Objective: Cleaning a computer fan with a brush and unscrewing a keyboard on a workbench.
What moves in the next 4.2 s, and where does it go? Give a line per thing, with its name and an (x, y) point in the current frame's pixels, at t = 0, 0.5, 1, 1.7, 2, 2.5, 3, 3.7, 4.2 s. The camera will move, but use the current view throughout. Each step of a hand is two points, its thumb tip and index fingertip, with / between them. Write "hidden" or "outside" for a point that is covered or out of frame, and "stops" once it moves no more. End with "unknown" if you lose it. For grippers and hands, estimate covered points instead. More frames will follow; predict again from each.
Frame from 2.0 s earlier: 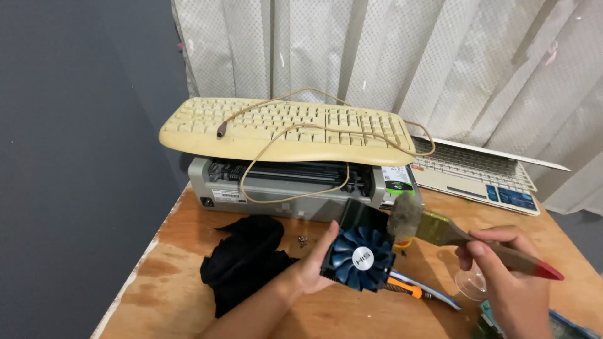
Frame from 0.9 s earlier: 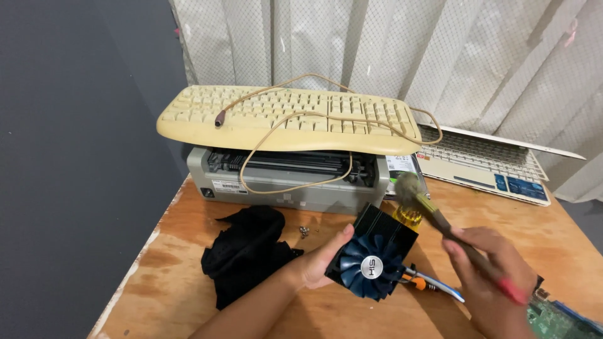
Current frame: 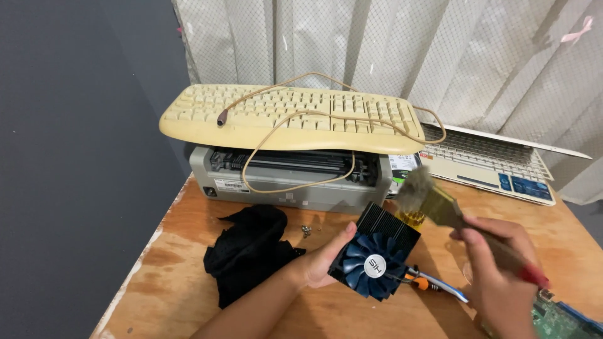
blue cooling fan with black heatsink: (374, 253) (374, 251) (372, 247) (373, 249) (371, 249) (375, 251) (374, 252) (406, 227) (400, 205)
paintbrush with red-tipped handle: (465, 224) (478, 228) (470, 243) (468, 227) (460, 231) (448, 205) (431, 224) (555, 216) (531, 225)
left hand: (354, 222)/(390, 241) (352, 223)/(393, 246) (349, 219)/(390, 239) (353, 219)/(394, 243) (352, 219)/(392, 239) (356, 222)/(393, 246) (356, 220)/(396, 242) (408, 281)/(404, 195) (407, 244)/(399, 196)
right hand: (467, 232)/(470, 222) (480, 228)/(481, 229) (484, 231)/(470, 235) (482, 223)/(474, 220) (481, 223)/(468, 223) (451, 215)/(453, 205) (445, 222)/(436, 218) outside/(588, 223) (563, 238)/(552, 228)

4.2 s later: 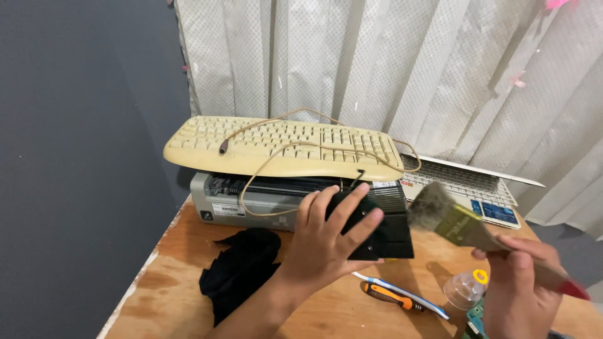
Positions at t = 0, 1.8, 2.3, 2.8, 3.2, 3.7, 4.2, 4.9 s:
blue cooling fan with black heatsink: (381, 223) (293, 162) (351, 210) (375, 221) (373, 217) (374, 219) (367, 228) (366, 229)
paintbrush with red-tipped handle: (489, 240) (386, 320) stops
black cloth with small holes: (247, 251) (286, 239) (405, 241) (400, 264) (391, 261) (440, 262) (394, 283) (384, 289)
left hand: (388, 260)/(379, 214) (320, 189)/(275, 133) (368, 246)/(358, 187) (391, 240)/(397, 227) (379, 250)/(389, 221) (384, 259)/(380, 222) (369, 243)/(387, 226) (363, 249)/(376, 229)
right hand: (516, 252)/(508, 243) (312, 213)/(312, 215) (414, 217)/(418, 205) (409, 230)/(419, 215) (395, 223)/(403, 210) (477, 210)/(481, 203) (396, 231)/(391, 210) (383, 239)/(380, 223)

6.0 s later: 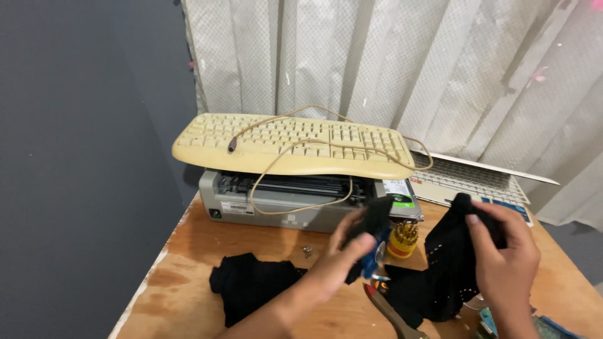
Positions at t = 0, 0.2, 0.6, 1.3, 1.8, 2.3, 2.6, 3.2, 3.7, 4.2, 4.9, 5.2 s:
blue cooling fan with black heatsink: (372, 237) (377, 258) (374, 269) (379, 278) (373, 263) (372, 261) (368, 258) (322, 184) (399, 202) (437, 198) (409, 189) (406, 192)
black cloth with small holes: (445, 266) (428, 285) (423, 295) (422, 292) (425, 290) (424, 293) (414, 303) (331, 309) (339, 315) stops
left hand: (371, 241)/(378, 216) (351, 233)/(398, 243) (353, 244)/(391, 257) (360, 254)/(394, 270) (347, 240)/(390, 252) (346, 240)/(386, 248) (342, 238)/(382, 249) (279, 172)/(332, 157) (361, 211)/(360, 188) (372, 214)/(356, 167) (351, 199)/(327, 141) (352, 199)/(325, 140)
right hand: (470, 219)/(473, 206) (425, 243)/(414, 225) (404, 254)/(394, 243) (398, 254)/(388, 243) (410, 252)/(400, 238) (402, 261)/(396, 247) (387, 281)/(383, 271) (335, 294)/(332, 272) (406, 241)/(414, 218) (471, 223)/(463, 214) (422, 190)/(426, 193) (419, 190)/(420, 200)

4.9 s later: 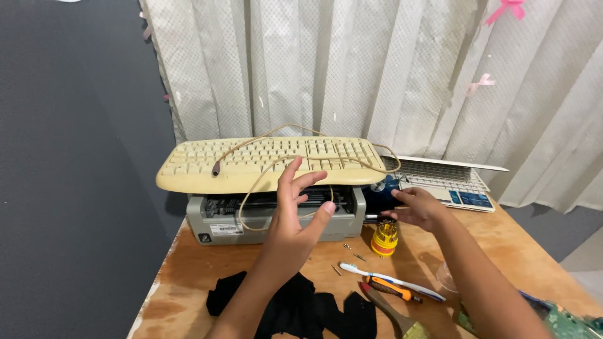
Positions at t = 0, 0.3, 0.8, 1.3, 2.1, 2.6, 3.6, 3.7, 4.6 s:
black cloth with small holes: (330, 314) (330, 314) (330, 314) (339, 323) (305, 335) (310, 335) stops
yellow screwdriver bit holder: (384, 238) (384, 238) (384, 238) (400, 235) stops
left hand: (327, 204)/(300, 156) (328, 205)/(299, 156) (340, 220)/(335, 179) (334, 330)/(332, 299) (308, 266)/(305, 255) (295, 263)/(295, 254) (294, 261)/(296, 252) (295, 263)/(296, 253) (313, 273)/(320, 260)
right hand: (393, 191)/(397, 193) (391, 191)/(394, 200) (394, 245)/(379, 242) (382, 271)/(377, 261) (348, 254)/(346, 242) (340, 258)/(340, 248) (323, 261)/(313, 249) (319, 257)/(315, 252) outside/(505, 303)

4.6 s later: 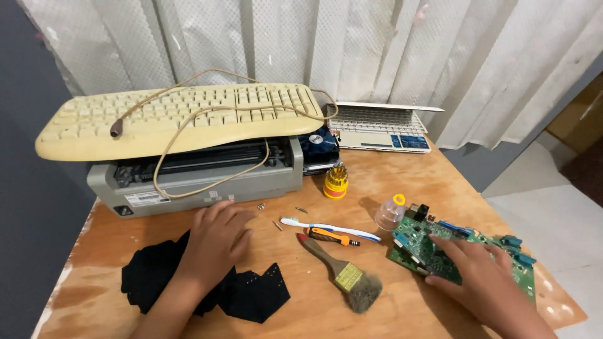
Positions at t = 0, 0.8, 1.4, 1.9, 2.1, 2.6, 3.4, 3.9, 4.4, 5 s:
beige wired keyboard: (190, 119) (190, 119) (190, 119) (190, 119) (190, 119) (190, 119) (194, 115) (200, 112) (270, 82) (421, 153)
stack of green circuit boards: (457, 254) (456, 249) (461, 224) (441, 197) (436, 194) (487, 260) stops
left hand: (249, 232)/(255, 217) (250, 234)/(255, 219) (252, 236)/(257, 219) (253, 238)/(257, 222) (253, 238)/(257, 222) (254, 237)/(257, 221) (235, 223)/(236, 204) (244, 227)/(234, 192) (242, 226)/(235, 191) (249, 216)/(248, 176)
right hand: (430, 279)/(432, 234) (438, 280)/(438, 227) (424, 241)/(445, 202) (398, 201)/(426, 179) (397, 197)/(422, 176) (396, 165)/(414, 152) (236, 118)/(214, 104) (253, 111)/(227, 98) (343, 81)/(318, 67) (466, 164)/(459, 158)

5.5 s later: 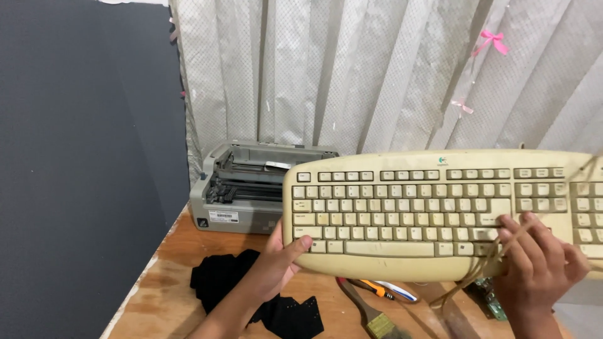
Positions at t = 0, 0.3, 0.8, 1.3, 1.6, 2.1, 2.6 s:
beige wired keyboard: (454, 214) (441, 202) (559, 137) (474, 222) (439, 226) (452, 226) (536, 274)
left hand: (312, 240)/(306, 211) (295, 207)/(308, 191) outside/(441, 315) (372, 291)/(357, 267) (329, 278)/(329, 251) (334, 287)/(337, 268) (362, 312)/(376, 310)
right hand: (508, 235)/(502, 234) (501, 220)/(483, 206) (549, 196)/(574, 180) (460, 246)/(456, 233) (419, 257)/(421, 236) (450, 257)/(453, 235) (566, 297)/(546, 292)

